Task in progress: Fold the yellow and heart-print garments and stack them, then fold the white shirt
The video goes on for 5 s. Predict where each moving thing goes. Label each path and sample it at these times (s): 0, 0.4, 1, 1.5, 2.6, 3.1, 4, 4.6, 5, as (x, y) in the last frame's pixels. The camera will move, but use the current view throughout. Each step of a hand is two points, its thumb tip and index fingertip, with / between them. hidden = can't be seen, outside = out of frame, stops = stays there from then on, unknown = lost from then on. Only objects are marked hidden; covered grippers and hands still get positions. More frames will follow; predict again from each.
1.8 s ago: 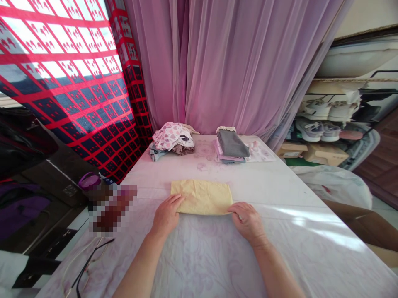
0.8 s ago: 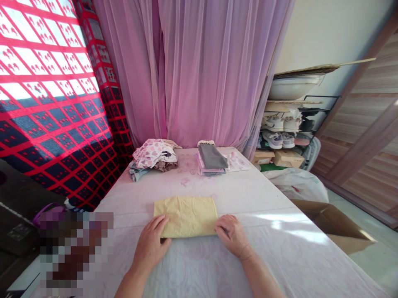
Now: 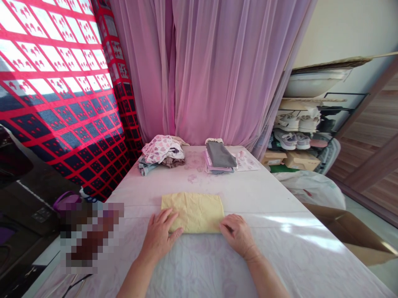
left hand: (179, 227)/(178, 214) (187, 230)/(189, 214) stops
right hand: (222, 223)/(223, 232) (221, 223)/(222, 232) (215, 223)/(214, 230) (206, 227)/(202, 230) (207, 227)/(204, 231) (207, 227)/(204, 231) (196, 233)/(195, 236) (201, 231)/(200, 236) (204, 231)/(204, 235)

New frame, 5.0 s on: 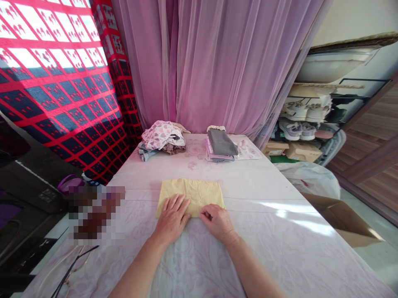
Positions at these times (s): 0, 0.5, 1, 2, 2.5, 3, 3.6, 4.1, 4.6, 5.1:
left hand: (189, 214)/(190, 200) (189, 214)/(190, 200) (189, 213)/(190, 200) (189, 210)/(190, 198) (190, 210)/(185, 195) (178, 211)/(175, 197) (168, 208)/(168, 196) (171, 180)/(170, 181) (171, 178)/(169, 181) (170, 181)/(168, 180)
right hand: (202, 214)/(202, 217) (208, 216)/(209, 218) (219, 219)/(220, 221) (202, 213)/(200, 212) (202, 214)/(201, 212) (203, 214)/(202, 213) (203, 214)/(202, 214) (217, 191)/(214, 189) (212, 182)/(214, 184) (215, 183)/(214, 182)

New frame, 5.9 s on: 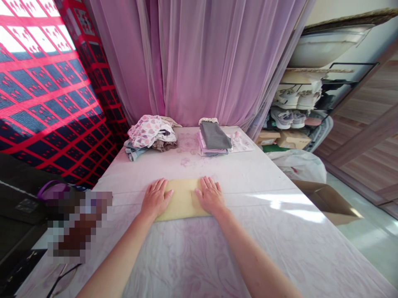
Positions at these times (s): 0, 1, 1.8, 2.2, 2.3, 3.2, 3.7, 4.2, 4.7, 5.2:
folded yellow garment: (184, 198) (184, 196) (184, 197) (184, 193) (184, 189) (185, 196) stops
left hand: (170, 191)/(167, 181) (177, 197)/(177, 187) (164, 217)/(177, 206) (155, 205)/(161, 198) (153, 197)/(153, 194) (179, 190)/(179, 182) (175, 193)/(170, 182) (179, 204)/(182, 203) (175, 212)/(183, 217) (176, 212)/(186, 215)
right hand: (197, 190)/(201, 179) (194, 199)/(192, 187) (209, 214)/(198, 205) (217, 206)/(205, 197) (217, 199)/(209, 193) (191, 190)/(189, 180) (200, 194)/(200, 183) stops

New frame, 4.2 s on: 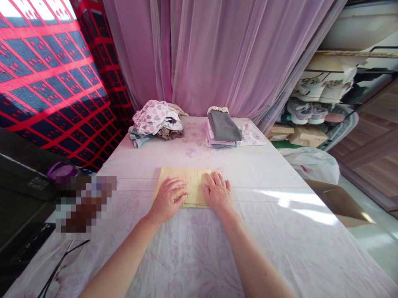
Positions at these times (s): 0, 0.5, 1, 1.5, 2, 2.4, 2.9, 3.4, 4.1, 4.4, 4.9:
left hand: (183, 193)/(186, 193) (178, 201)/(186, 206) (179, 201)/(189, 204) (179, 201)/(184, 207) (188, 201)/(190, 201) (182, 202)/(187, 200) (184, 201)/(188, 201) (182, 200)/(188, 199) (177, 191)/(177, 179) (176, 191)/(175, 178) (197, 178)/(195, 170)

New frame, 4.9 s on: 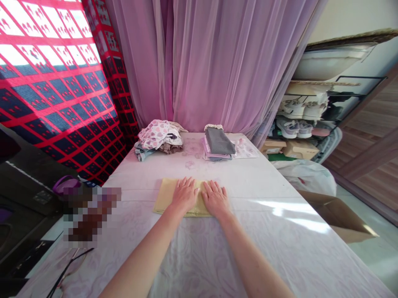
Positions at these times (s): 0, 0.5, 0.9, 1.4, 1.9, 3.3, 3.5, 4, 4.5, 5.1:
left hand: (195, 189)/(194, 181) (189, 188)/(185, 178) (182, 187)/(176, 177) (183, 188)/(176, 178) (183, 188)/(176, 178) (159, 200)/(162, 192) (153, 199)/(157, 190) (151, 212)/(154, 207) stops
right hand: (203, 192)/(204, 183) (204, 193)/(204, 183) (204, 193)/(205, 184) (202, 191)/(203, 182) (197, 192)/(199, 183) (219, 209)/(216, 201) (219, 210)/(216, 201) (224, 214)/(219, 205) (223, 213)/(222, 211) (227, 213)/(223, 210)

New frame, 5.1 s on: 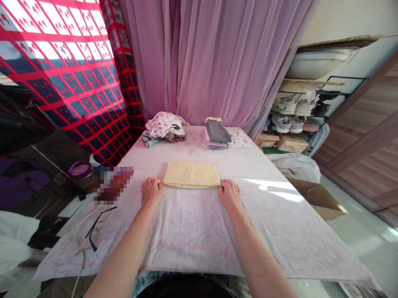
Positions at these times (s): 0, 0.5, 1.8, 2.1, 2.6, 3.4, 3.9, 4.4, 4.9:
left hand: (158, 185)/(161, 185) (165, 188)/(174, 182) (161, 182)/(166, 176) (187, 171)/(186, 166) (188, 173)/(184, 166) (172, 171)/(168, 166) (167, 170)/(165, 171) (169, 170)/(168, 170) (175, 169)/(175, 170)
right hand: (222, 188)/(219, 187) (220, 189)/(217, 179) (220, 189)/(218, 183) (202, 172)/(198, 166) (194, 177)/(195, 168) (196, 177)/(198, 169) (197, 177)/(198, 169) (197, 178)/(198, 170) (200, 173)/(199, 166)

